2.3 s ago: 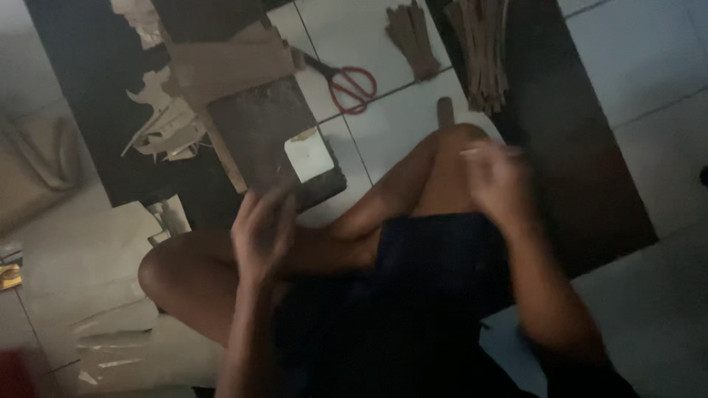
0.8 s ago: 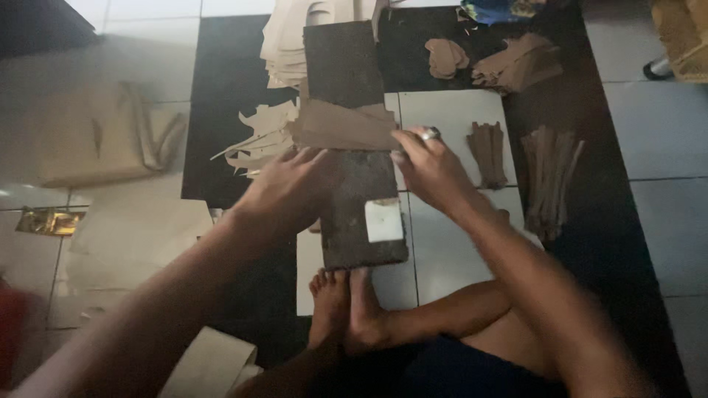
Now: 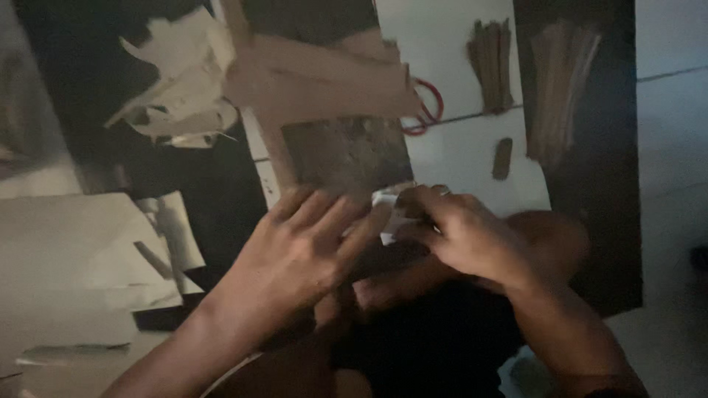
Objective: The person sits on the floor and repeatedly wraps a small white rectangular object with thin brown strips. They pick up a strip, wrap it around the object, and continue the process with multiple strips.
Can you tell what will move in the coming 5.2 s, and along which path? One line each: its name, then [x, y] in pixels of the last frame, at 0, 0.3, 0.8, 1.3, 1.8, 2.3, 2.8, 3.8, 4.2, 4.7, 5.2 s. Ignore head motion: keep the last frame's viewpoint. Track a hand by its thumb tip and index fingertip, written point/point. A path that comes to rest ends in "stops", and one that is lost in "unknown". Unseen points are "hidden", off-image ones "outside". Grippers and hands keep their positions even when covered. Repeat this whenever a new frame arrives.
brown strip with white backing: [383, 219] [295, 195] [380, 214] [397, 209] [397, 212] [397, 215] [402, 213] [412, 206] [396, 203] [383, 226] [390, 224]
left hand: [341, 250]/[376, 203] [369, 221]/[388, 187] [374, 219]/[389, 190] [366, 230]/[389, 201] [378, 239]/[387, 213] [387, 252]/[386, 219] [386, 245]/[384, 222] [386, 238]/[402, 212] [396, 198]/[397, 186] [360, 237]/[383, 205] [367, 233]/[385, 208]
right hand: [407, 229]/[400, 199] [412, 206]/[405, 185] [420, 205]/[405, 186] [430, 200]/[419, 191] [412, 186]/[408, 197] [417, 182]/[414, 195] [424, 171]/[422, 186] [475, 166]/[467, 174] [476, 235]/[465, 236] [416, 219]/[408, 199] [419, 212]/[406, 201]

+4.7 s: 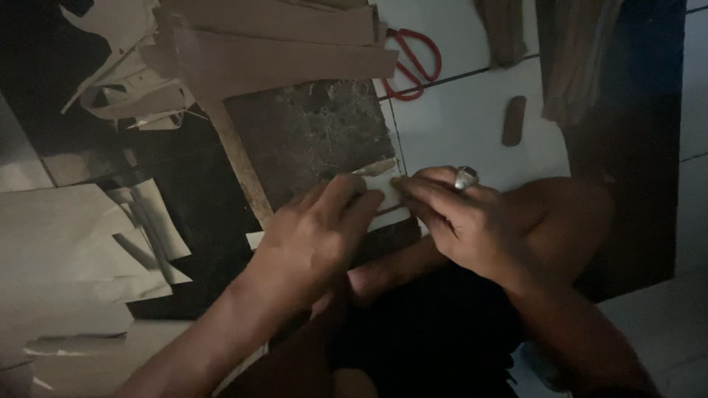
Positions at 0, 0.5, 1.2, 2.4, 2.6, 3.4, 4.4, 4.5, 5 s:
brown strip with white backing: [379, 217] [387, 215] [393, 211] [398, 208] stops
left hand: [354, 232]/[377, 193] [361, 227]/[380, 198] [363, 235]/[382, 211] [368, 241]/[384, 217] [367, 239]/[383, 218] [367, 238]/[387, 218] [373, 239]/[390, 220] [375, 241]/[390, 221] [383, 242]/[391, 223]
right hand: [417, 203]/[407, 181] [420, 196]/[405, 186] [421, 197]/[413, 190] [413, 179]/[405, 192] [416, 176]/[408, 189] [415, 160]/[410, 174] [416, 144]/[413, 160] stops

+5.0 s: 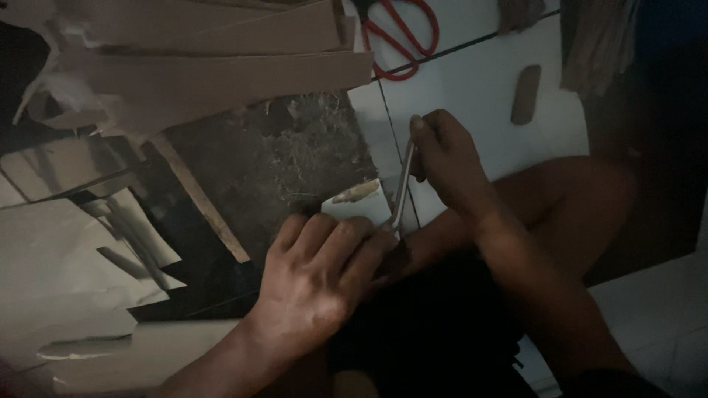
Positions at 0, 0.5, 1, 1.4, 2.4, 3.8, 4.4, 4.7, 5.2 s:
brown strip with white backing: [397, 210] [407, 184] outside hidden hidden hidden hidden hidden hidden
brown strip with white backing: hidden hidden [272, 97] [280, 91] [339, 224] [390, 225] [387, 220] [392, 218] [396, 211]
left hand: [374, 256]/[382, 235] [366, 264]/[383, 225] [244, 149]/[230, 87] [250, 140]/[274, 101] [286, 255]/[303, 214] [391, 272]/[380, 230] [386, 277]/[376, 237] [386, 278]/[377, 240] [369, 262]/[378, 237]
right hand: [415, 119]/[413, 137] [459, 96]/[450, 104] [541, 8]/outside [522, 78]/[528, 61] [455, 187]/[449, 173] [404, 189]/[399, 197] [415, 172]/[409, 187] [419, 157]/[418, 171] [428, 133]/[426, 152]

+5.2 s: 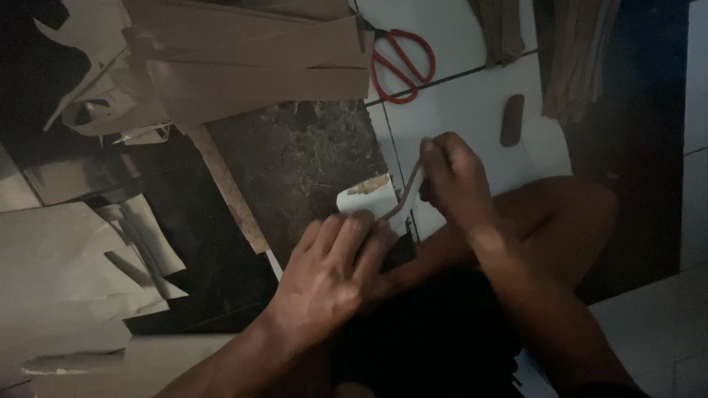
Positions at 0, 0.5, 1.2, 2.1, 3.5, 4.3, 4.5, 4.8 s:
brown strip with white backing: [398, 210] [402, 203] [406, 182] [381, 235] [393, 218] stops
left hand: [375, 255]/[384, 230] [386, 258]/[391, 231] [404, 236]/[396, 191] [355, 249]/[377, 214] [388, 271]/[383, 228] [385, 264]/[381, 231] [378, 260]/[382, 232] [379, 260]/[385, 230]
right hand: [425, 142]/[423, 161] [435, 128]/[431, 147] [503, 218]/[492, 215] [422, 222]/[401, 201] [407, 188]/[403, 200] [409, 178]/[404, 194] [406, 171]/[404, 187] [405, 165]/[405, 181]

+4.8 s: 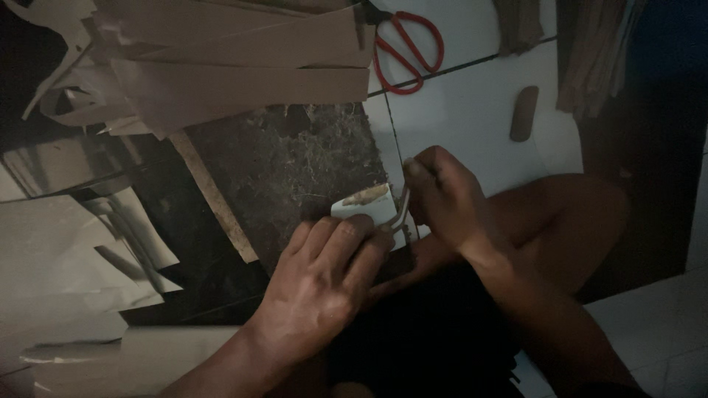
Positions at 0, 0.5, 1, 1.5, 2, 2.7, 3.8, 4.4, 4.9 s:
brown strip with white backing: [396, 222] [395, 222] [395, 221] [394, 218] [399, 206] [511, 16] hidden hidden hidden
brown strip with white backing: hidden hidden hidden hidden hidden [267, 98] [374, 230] [385, 236] [393, 224]
left hand: [375, 265]/[381, 235] [368, 259]/[380, 234] [367, 261]/[380, 237] [364, 260]/[379, 239] [366, 266]/[385, 231] [255, 125]/[252, 66] [351, 270]/[367, 207] [352, 263]/[380, 231] [393, 273]/[384, 236]
right hand: [408, 161]/[407, 177] [403, 154]/[404, 171] [400, 145]/[404, 163] [400, 139]/[402, 157] [419, 120]/[419, 141] [522, 47]/[531, 30] [412, 222]/[406, 203] [424, 219]/[407, 213] [440, 197]/[426, 184]

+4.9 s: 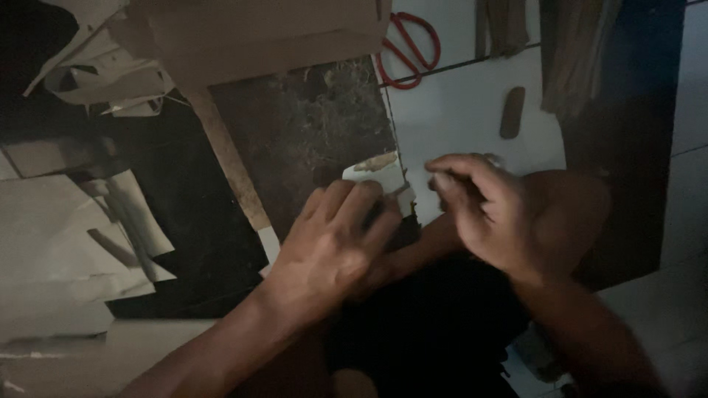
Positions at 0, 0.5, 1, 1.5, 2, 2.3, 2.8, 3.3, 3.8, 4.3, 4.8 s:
brown strip with white backing: [398, 199] [400, 206] [399, 208] [400, 211] [402, 210] [403, 210] [409, 193] [399, 177] [388, 218] [390, 221] [395, 221]
left hand: [398, 247]/[390, 210] [405, 252]/[388, 221] [394, 244]/[389, 222] [377, 243]/[384, 226] [381, 240]/[383, 228] [380, 233]/[381, 230] [390, 243]/[399, 212] [388, 185]/[372, 145] [346, 250]/[359, 221] [359, 242]/[386, 201] [362, 244]/[388, 216]
right hand: [440, 179]/[427, 166] [416, 175]/[411, 188] [416, 168]/[411, 182] [417, 154]/[415, 168] [417, 141]/[413, 155] [414, 138]/[413, 151] [445, 125]/[437, 138] [429, 271]/[417, 260] [431, 214]/[417, 189] [443, 200]/[417, 183] [431, 200]/[417, 203]

